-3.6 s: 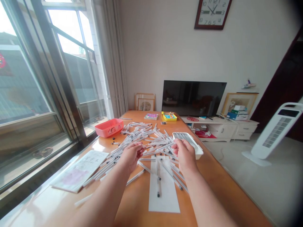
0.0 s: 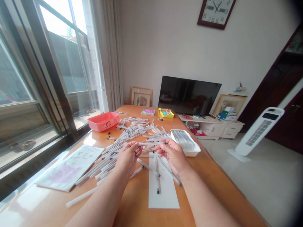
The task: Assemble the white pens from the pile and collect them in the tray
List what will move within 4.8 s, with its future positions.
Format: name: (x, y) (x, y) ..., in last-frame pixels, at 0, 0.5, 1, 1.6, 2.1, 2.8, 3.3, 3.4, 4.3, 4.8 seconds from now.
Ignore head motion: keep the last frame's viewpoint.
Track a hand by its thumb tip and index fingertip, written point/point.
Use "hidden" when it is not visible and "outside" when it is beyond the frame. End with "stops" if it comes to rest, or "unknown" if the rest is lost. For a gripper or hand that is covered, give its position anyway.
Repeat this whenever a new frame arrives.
white pen: (152, 144) (164, 139) (183, 129) (181, 134) hidden hidden hidden hidden hidden hidden
left hand: (140, 144)/(138, 143) (154, 148)/(153, 152) (147, 143)/(145, 148) (146, 143)/(144, 147) (146, 143)/(144, 147) (146, 143)/(144, 147) (144, 141)/(142, 146) (142, 141)/(140, 144) (136, 138)/(134, 141) (128, 137)/(125, 138)
right hand: (162, 145)/(161, 143) (160, 142)/(159, 146) (180, 132)/(179, 133) (182, 136)/(182, 135) (183, 134)/(183, 135) (184, 140)/(182, 138) (185, 138)/(182, 138) (185, 138)/(183, 136) (172, 154)/(170, 153) (172, 154)/(170, 152)

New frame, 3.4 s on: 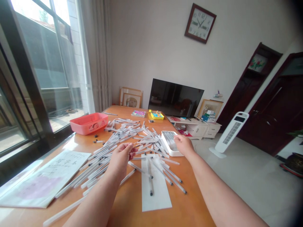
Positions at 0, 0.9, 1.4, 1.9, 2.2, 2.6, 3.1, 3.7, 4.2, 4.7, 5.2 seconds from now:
left hand: (135, 143)/(133, 147) (129, 141)/(126, 144) (119, 140)/(116, 141) (116, 154)/(119, 150) (116, 156)/(119, 154) (125, 151)/(126, 149) (140, 144)/(140, 144) (148, 142)/(148, 141) (142, 141)/(143, 140) (150, 152)/(150, 150) (135, 147)/(132, 146)
right hand: (175, 139)/(173, 138) (164, 155)/(161, 154) (163, 155)/(161, 153) (162, 155)/(160, 156) (162, 156)/(160, 157) (164, 153)/(162, 152) (171, 144)/(167, 142) stops

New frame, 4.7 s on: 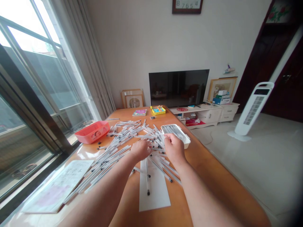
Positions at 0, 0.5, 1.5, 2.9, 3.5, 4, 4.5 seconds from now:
white pen: hidden hidden hidden (145, 150) (144, 153) (134, 154) (132, 153)
left hand: (149, 150)/(149, 149) (133, 148)/(130, 148) (150, 146)/(148, 149) (144, 150)/(146, 162) (145, 151)/(147, 162) (138, 146)/(141, 155) (134, 144)/(138, 152)
right hand: (167, 138)/(164, 137) (167, 138)/(163, 137) (163, 141)/(159, 138) (158, 138)/(155, 143) (153, 143)/(153, 140) (155, 149)/(152, 148) (157, 152)/(151, 149)

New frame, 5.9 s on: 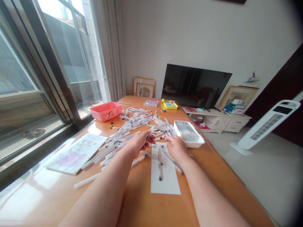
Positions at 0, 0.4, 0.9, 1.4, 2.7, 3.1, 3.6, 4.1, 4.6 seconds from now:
white pen: (148, 137) (156, 140) (159, 140) (160, 142) (161, 143) stops
left hand: (152, 132)/(155, 139) (160, 137)/(160, 146) (163, 140)/(162, 149) (163, 140)/(162, 149) (167, 145)/(162, 150) (164, 143)/(160, 149) (165, 144)/(160, 150) stops
right hand: (169, 143)/(165, 140) (171, 137)/(168, 135) (169, 139)/(167, 138) (168, 141)/(166, 139) (168, 137)/(171, 150) (167, 140)/(168, 145) (170, 137)/(170, 146) stops

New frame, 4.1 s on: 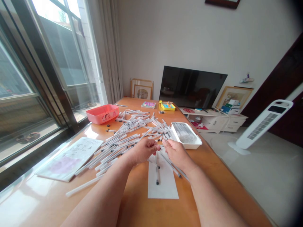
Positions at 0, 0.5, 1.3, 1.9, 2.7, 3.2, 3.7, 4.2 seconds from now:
white pen: (158, 146) (159, 146) (160, 143) (162, 143) (162, 141) (172, 135) (175, 135) (179, 132)
left hand: (163, 147)/(158, 153) (162, 148)/(159, 153) (165, 147)/(161, 151) (164, 145)/(161, 150) (160, 143)/(159, 147) (147, 140)/(148, 140) (149, 144)/(151, 145) (159, 144)/(159, 144)
right hand: (164, 141)/(168, 151) (164, 142)/(168, 150) (166, 139)/(163, 142) (167, 138)/(167, 144) (169, 136)/(166, 139) (185, 131)/(182, 134) (189, 131)/(185, 133) (192, 129)/(188, 133)

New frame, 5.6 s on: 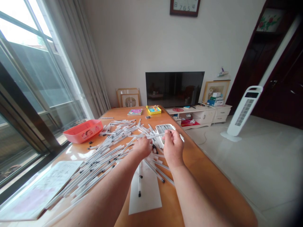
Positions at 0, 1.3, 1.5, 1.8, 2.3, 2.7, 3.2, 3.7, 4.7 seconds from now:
white pen: (157, 136) (147, 162) (147, 167) (150, 165) (144, 157) (144, 146) (143, 145) (141, 145) (134, 153)
left hand: (151, 145)/(151, 145) (136, 151)/(136, 149) (138, 153)/(139, 150) (138, 156)/(137, 153) (130, 150)/(130, 148) (129, 149)/(128, 148) (130, 150)/(129, 149) (129, 150)/(128, 149) (126, 146)/(126, 146)
right hand: (168, 131)/(166, 134) (147, 144)/(150, 148) (142, 150)/(144, 153) (144, 150)/(147, 153) (149, 141)/(151, 145) (156, 137)/(156, 139) (155, 137)/(156, 139) (153, 137)/(154, 139) (134, 156)/(135, 154)

